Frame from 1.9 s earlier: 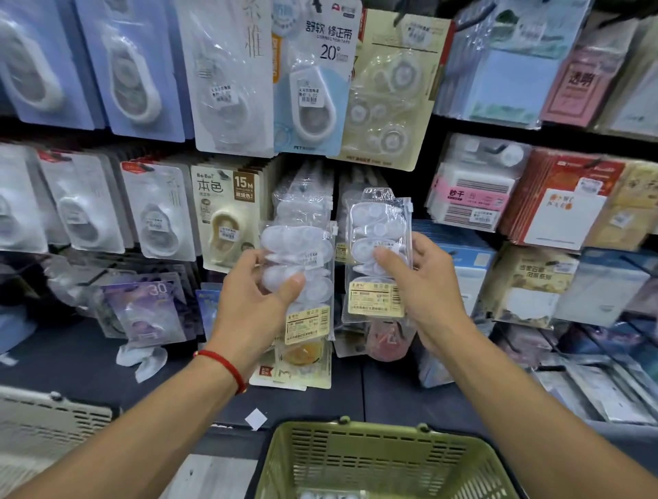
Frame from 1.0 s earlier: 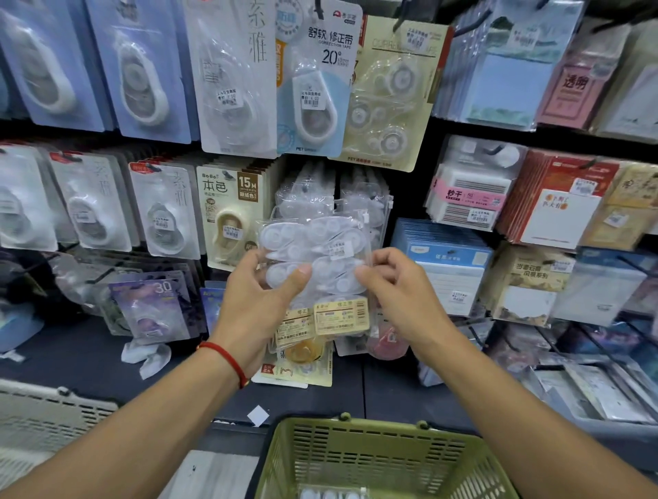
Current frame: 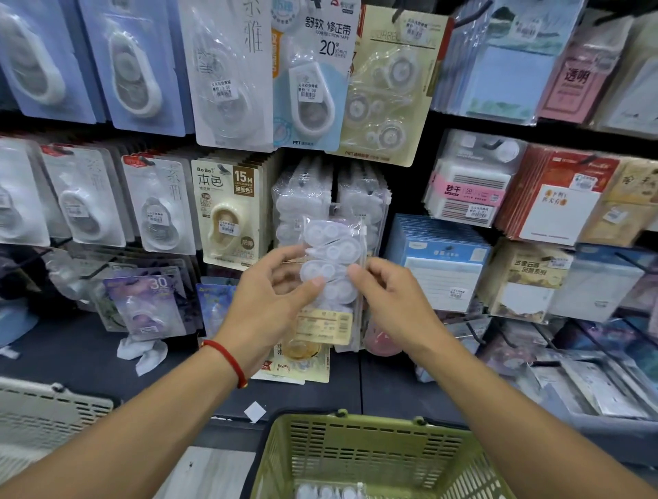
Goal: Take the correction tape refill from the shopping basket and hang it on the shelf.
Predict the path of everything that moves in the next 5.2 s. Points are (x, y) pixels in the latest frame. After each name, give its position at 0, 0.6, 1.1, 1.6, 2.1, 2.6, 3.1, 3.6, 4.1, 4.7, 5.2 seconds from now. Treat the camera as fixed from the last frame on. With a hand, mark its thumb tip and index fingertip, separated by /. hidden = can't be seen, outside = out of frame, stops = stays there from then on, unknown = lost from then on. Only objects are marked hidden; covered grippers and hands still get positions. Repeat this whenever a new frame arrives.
clear correction tape refill pack: (329, 280) (365, 249) (358, 278) stops
clear correction tape refill pack: hidden hidden hidden hidden outside outside outside outside outside outside (356, 408)
clear correction tape refill pack: (329, 491) (329, 491) (329, 491) (329, 491) outside outside outside (351, 494) outside outside (317, 433)
clear correction tape refill pack: hidden hidden hidden outside outside outside outside outside outside outside (296, 407)
left hand: (321, 284)/(311, 251) (329, 302)/(328, 261) (298, 293)/(314, 247) (276, 356)/(299, 320) outside/(284, 477) outside/(277, 482) outside/(317, 463) (334, 489)/(340, 463) outside/(312, 498) outside/(283, 475) (324, 435)/(314, 396)
right hand: (349, 267)/(349, 291) (389, 228)/(379, 263) (352, 276)/(343, 230) (356, 338)/(345, 329) outside/(324, 498) outside outside/(349, 490) (391, 457)/(376, 474) outside/(324, 493) outside (356, 401)/(353, 397)

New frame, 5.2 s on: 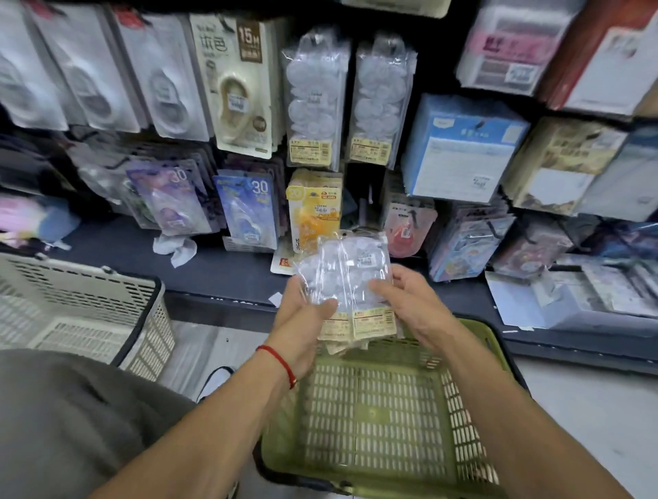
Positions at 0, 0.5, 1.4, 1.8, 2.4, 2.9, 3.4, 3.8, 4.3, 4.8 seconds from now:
clear correction tape refill pack: (368, 286) (399, 146) (388, 118) (389, 122) (385, 56) hidden hidden hidden hidden hidden
clear correction tape refill pack: (329, 291) (347, 116) (293, 92) (302, 93) (365, 106) (385, 100) hidden hidden hidden hidden
clear correction tape refill pack: (313, 288) (322, 132) (271, 114) (274, 112) (311, 138) (307, 137) (382, 122) (385, 127) (380, 108) (380, 108)
left hand: (337, 306)/(329, 275) (359, 131)/(338, 106) (299, 111)/(273, 87) (302, 110)/(279, 80) (336, 125)/(312, 106) (314, 129)/(306, 88) (348, 155)/(340, 104) (351, 158)/(353, 112) (357, 174)/(348, 122) (364, 168)/(352, 104)
right hand: (368, 282)/(366, 279) (408, 135)/(407, 141) (403, 114)/(417, 124) (401, 115)/(413, 129) (377, 117)/(381, 126) (403, 105)/(411, 102) (399, 101)/(397, 132) (401, 105)/(408, 138) (390, 159)/(382, 112) (400, 143)/(405, 91)

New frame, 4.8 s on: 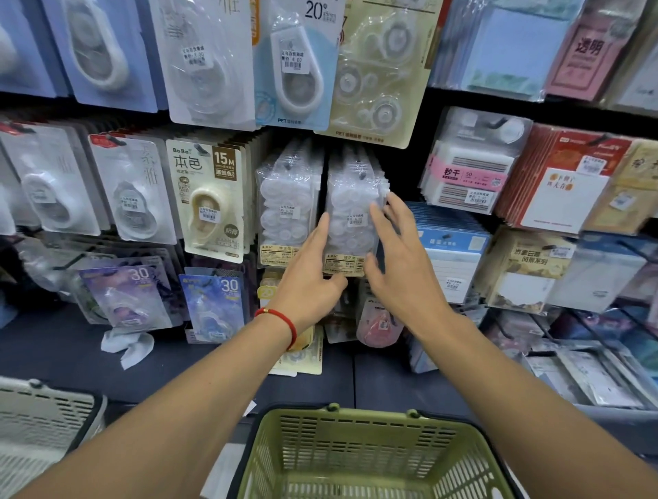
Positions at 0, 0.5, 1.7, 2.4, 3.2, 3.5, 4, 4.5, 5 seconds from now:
left hand: (338, 275)/(326, 213) (269, 267)/(284, 217) (304, 230)/(262, 194) (252, 287)/(246, 234) (201, 243)/(196, 191) (201, 245)/(195, 189) (167, 237)/(163, 194) (135, 219)/(132, 177) (148, 223)/(122, 167)
right hand: (373, 252)/(375, 205) (316, 265)/(305, 224) (334, 236)/(389, 197) (311, 255)/(319, 223) (245, 246)/(236, 179) (250, 243)/(236, 178) (232, 257)/(219, 204) (179, 235)/(140, 182) (234, 238)/(197, 183)

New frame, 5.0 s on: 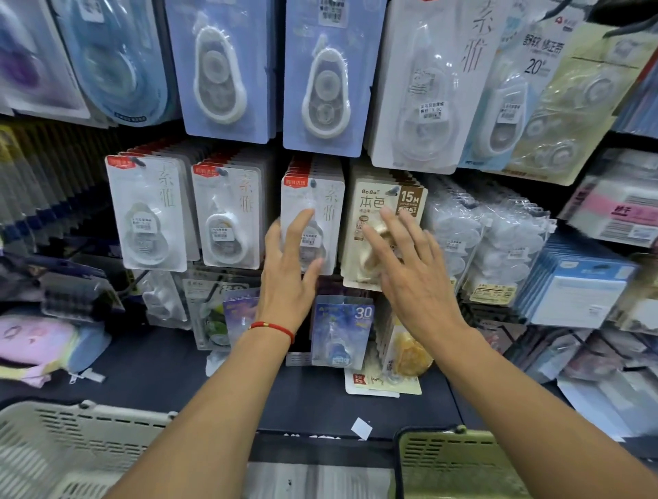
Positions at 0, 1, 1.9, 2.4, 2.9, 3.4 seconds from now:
left hand: (315, 258)/(310, 207) (199, 267)/(220, 212) (163, 253)/(158, 202) (184, 266)/(111, 197) (181, 263)/(111, 192) (179, 263)/(135, 197)
right hand: (395, 271)/(374, 221) (266, 252)/(233, 202) (245, 249)/(214, 209) (214, 255)/(196, 210) (222, 259)/(196, 224) (243, 249)/(215, 216)

